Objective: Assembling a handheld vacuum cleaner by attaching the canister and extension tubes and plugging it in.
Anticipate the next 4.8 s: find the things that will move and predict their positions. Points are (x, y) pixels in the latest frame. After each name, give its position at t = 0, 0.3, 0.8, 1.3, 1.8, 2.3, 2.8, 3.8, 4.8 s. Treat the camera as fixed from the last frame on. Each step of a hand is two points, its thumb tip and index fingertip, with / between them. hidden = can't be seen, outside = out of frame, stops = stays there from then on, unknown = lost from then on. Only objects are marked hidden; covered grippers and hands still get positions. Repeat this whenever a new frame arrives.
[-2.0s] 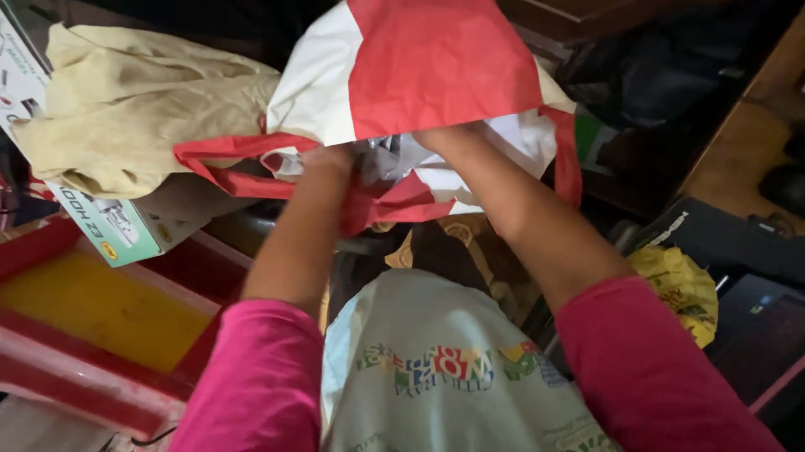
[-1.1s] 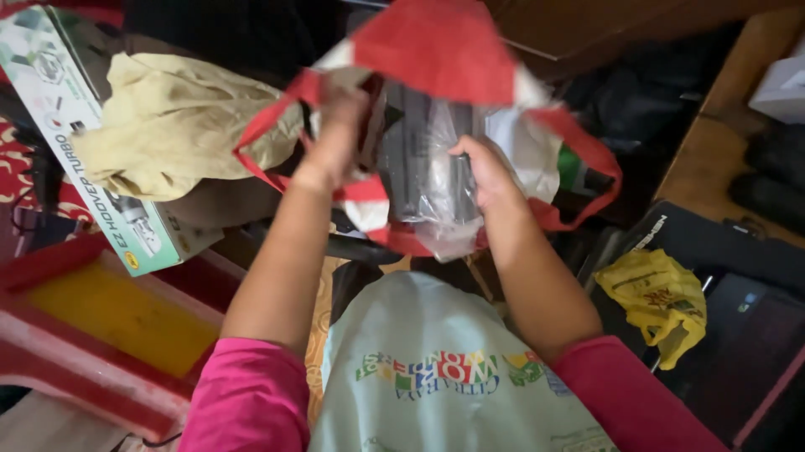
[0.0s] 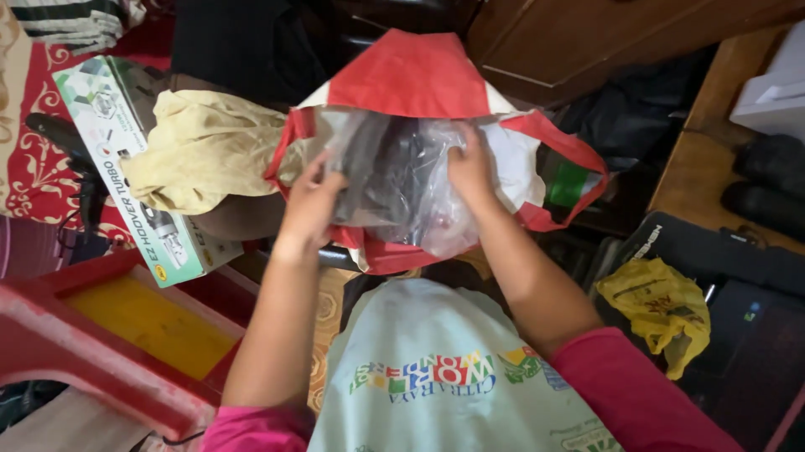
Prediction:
clear plastic bag: (402, 182) (368, 159) (397, 173) (414, 220) (378, 188) (421, 193) (433, 198) (412, 314) (420, 216)
black extension tube: hidden hidden hidden hidden hidden hidden hidden (602, 296) (348, 86)
left hand: (343, 181)/(336, 152) (298, 190)/(306, 152) (288, 199)/(313, 177) (387, 237)/(367, 174) (341, 192)/(348, 186) (337, 203)/(351, 228) (367, 207)/(373, 218) (444, 314)/(439, 274) (369, 216)/(349, 191)
right hand: (451, 150)/(449, 126) (428, 157)/(427, 138) (459, 121)/(451, 114) (429, 100)/(435, 90) (435, 174)/(434, 176) (463, 188)/(463, 176) (409, 189)/(400, 171) outside (413, 179)/(414, 167)

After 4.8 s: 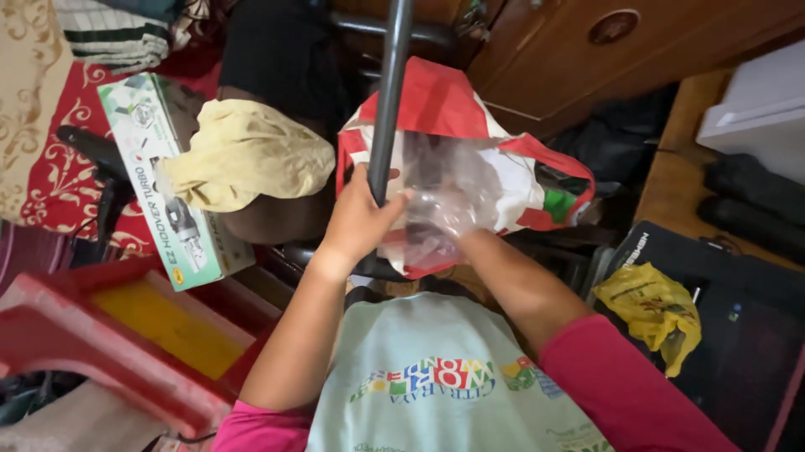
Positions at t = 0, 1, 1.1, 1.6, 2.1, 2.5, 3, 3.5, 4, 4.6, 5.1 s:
clear plastic bag: (440, 207) (454, 234) (454, 234) (454, 234) (454, 234) (454, 234) (454, 234) (454, 234) (454, 234) (448, 224) (416, 220)
black extension tube: (394, 82) (232, 90) (209, 106) (150, 105) (106, 92) (72, 49) outside outside (102, 51) (118, 175) (189, 249)
black extension tube: hidden (564, 117) (539, 126) (503, 135) (536, 173) (680, 134) (435, 170) (427, 167) (442, 160) (391, 244) (341, 260)
left hand: (406, 194)/(386, 174) (260, 98)/(273, 85) (200, 100)/(216, 69) (149, 104)/(149, 63) (146, 96)/(147, 53) (88, 60)/(112, 7) outside (92, 28)/(180, 75) (164, 19)/(196, 72) (211, 143)/(235, 156) (72, 204)/(120, 222)
right hand: (427, 182)/(428, 173) (777, 159)/(711, 152) (736, 155)/(680, 145) (692, 169)/(650, 151) (662, 212)/(644, 176) (583, 200)/(576, 137) (449, 208)/(465, 153) (443, 206)/(450, 170) (456, 191)/(484, 163) (542, 275)/(512, 260) (459, 247)/(464, 227)

